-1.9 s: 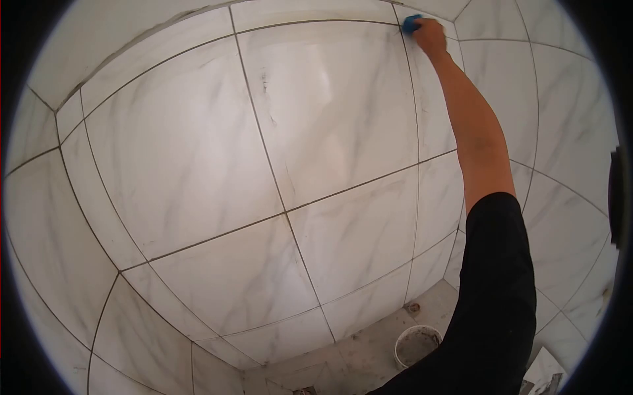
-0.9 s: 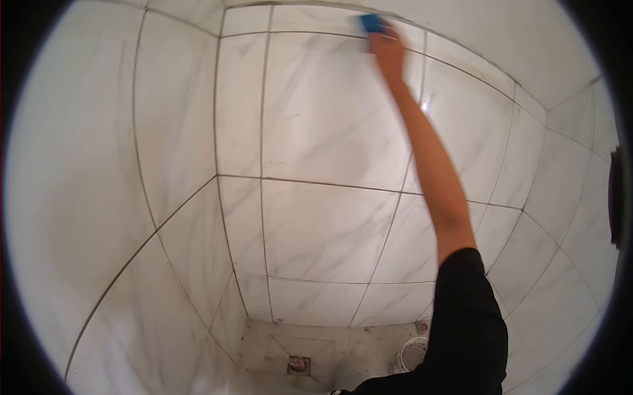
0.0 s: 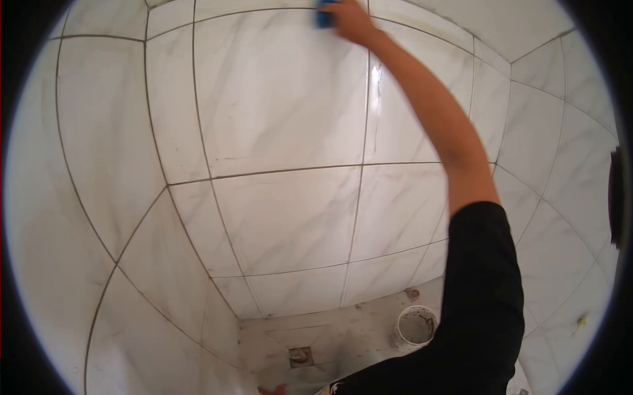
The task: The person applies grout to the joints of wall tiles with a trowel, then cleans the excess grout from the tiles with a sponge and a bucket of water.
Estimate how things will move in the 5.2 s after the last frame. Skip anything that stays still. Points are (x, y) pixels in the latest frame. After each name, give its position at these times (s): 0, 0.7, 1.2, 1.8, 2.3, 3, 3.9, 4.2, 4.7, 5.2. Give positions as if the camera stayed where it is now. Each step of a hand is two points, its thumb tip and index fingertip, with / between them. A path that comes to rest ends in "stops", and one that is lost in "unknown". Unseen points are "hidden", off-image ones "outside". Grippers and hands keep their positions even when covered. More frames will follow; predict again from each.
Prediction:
blue sponge: (325, 14) (364, 160) (365, 101) (375, 79) hidden hidden (327, 25) (211, 39) (182, 133) (196, 179)
left hand: (286, 385)/(261, 385) (286, 384)/(258, 385) (283, 376)/(255, 371) (283, 375)/(255, 370) (282, 376)/(255, 371) (280, 375)/(254, 370) (277, 375)/(253, 373) stops
right hand: (341, 22)/(330, 13) (370, 162)/(366, 155) (370, 110)/(367, 99) (387, 92)/(380, 82) (354, 15)/(341, 8) (374, 61)/(377, 53) (325, 39)/(330, 31) (226, 47)/(222, 37) (200, 132)/(186, 126) (198, 164)/(197, 161)

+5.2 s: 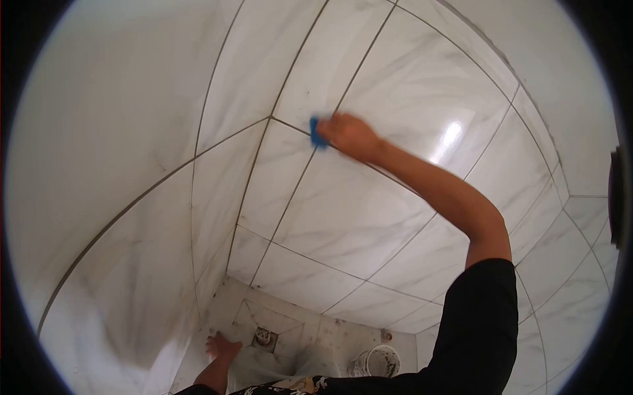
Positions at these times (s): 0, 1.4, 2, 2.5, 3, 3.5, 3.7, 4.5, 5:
blue sponge: (319, 132) (297, 64) (277, 156) (295, 104) (283, 159) (284, 142) (331, 53) (305, 168) (363, 81)
right hand: (333, 121)/(333, 118) (324, 55)/(309, 48) (295, 145)/(281, 140) (321, 86)/(306, 84) (297, 150)/(288, 149) (297, 137)/(290, 131) (332, 70)/(328, 53) (323, 163)/(320, 160) (363, 83)/(364, 68)

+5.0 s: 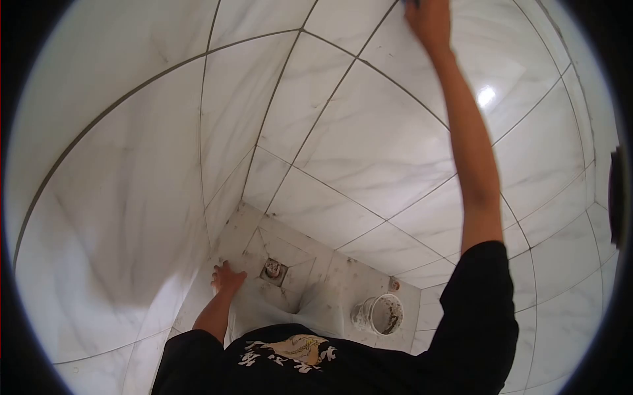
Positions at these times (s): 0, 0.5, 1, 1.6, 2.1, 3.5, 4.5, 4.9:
blue sponge: (409, 3) (301, 111) (388, 37) (421, 17) hidden (388, 83) (490, 177) (313, 47)
right hand: (410, 6)/outside (311, 128)/(307, 109) (392, 53)/(386, 42) (434, 36)/(430, 22) outside (391, 102)/(390, 99) (488, 174)/(490, 178) (324, 60)/(331, 43)

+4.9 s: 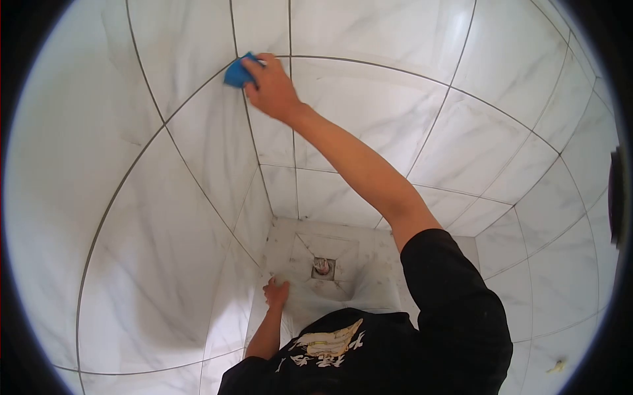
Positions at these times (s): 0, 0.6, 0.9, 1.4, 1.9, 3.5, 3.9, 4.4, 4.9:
blue sponge: (241, 72) (420, 78) (505, 115) (528, 133) (524, 128) hidden (403, 191) (422, 136) hidden
left hand: (289, 283)/(272, 277) (283, 288)/(271, 284) (271, 314)/(266, 313) (277, 309)/(271, 307) (269, 334)/(264, 332) (289, 314)/(277, 309) (279, 347)/(270, 342) (303, 321)/(296, 312) unknown
right hand: (256, 76)/(253, 61) (427, 93)/(418, 81) (511, 130)/(506, 117) (523, 134)/(524, 134) (519, 129)/(526, 129) (477, 67)/(483, 53) (405, 190)/(403, 184) (424, 149)/(424, 144) unknown

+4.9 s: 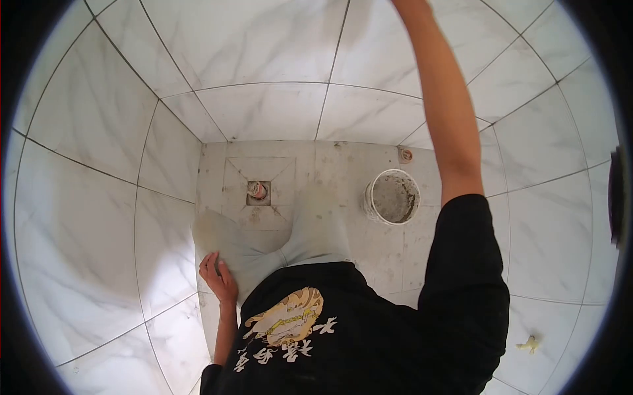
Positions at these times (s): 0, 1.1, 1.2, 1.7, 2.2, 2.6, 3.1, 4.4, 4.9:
blue sponge: hidden (514, 48) (514, 46) outside (123, 25) hidden (183, 102) (170, 113) (125, 70)

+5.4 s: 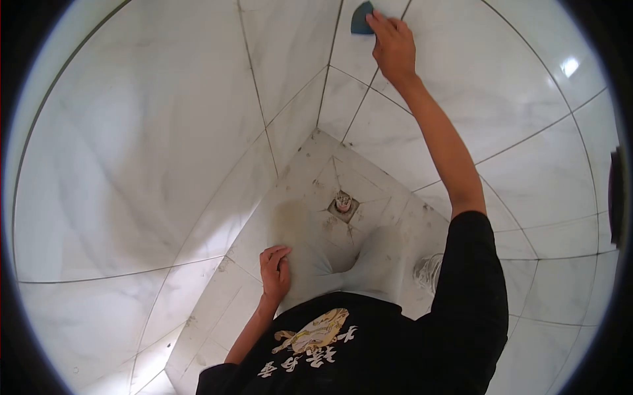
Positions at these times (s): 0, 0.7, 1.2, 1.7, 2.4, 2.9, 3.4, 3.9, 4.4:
blue sponge: (364, 19) (466, 261) (429, 278) (437, 274) (469, 261) (502, 243) (478, 178) (501, 139) hidden
left hand: (283, 260)/(289, 251) (286, 253)/(291, 245) (301, 251)/(304, 242) (295, 251)/(301, 243) (420, 243)/(427, 239) (425, 274)/(428, 275) (416, 284)/(420, 285) (387, 287)/(397, 287) (368, 314)/(373, 315)
right hand: (376, 41)/(365, 25) (474, 262)/(468, 256) (427, 272)/(438, 264) (441, 267)/(440, 266) (441, 272)/(442, 273) (502, 238)/(504, 234) (484, 187)/(484, 177) (497, 155)/(497, 147) (529, 142)/(540, 132)

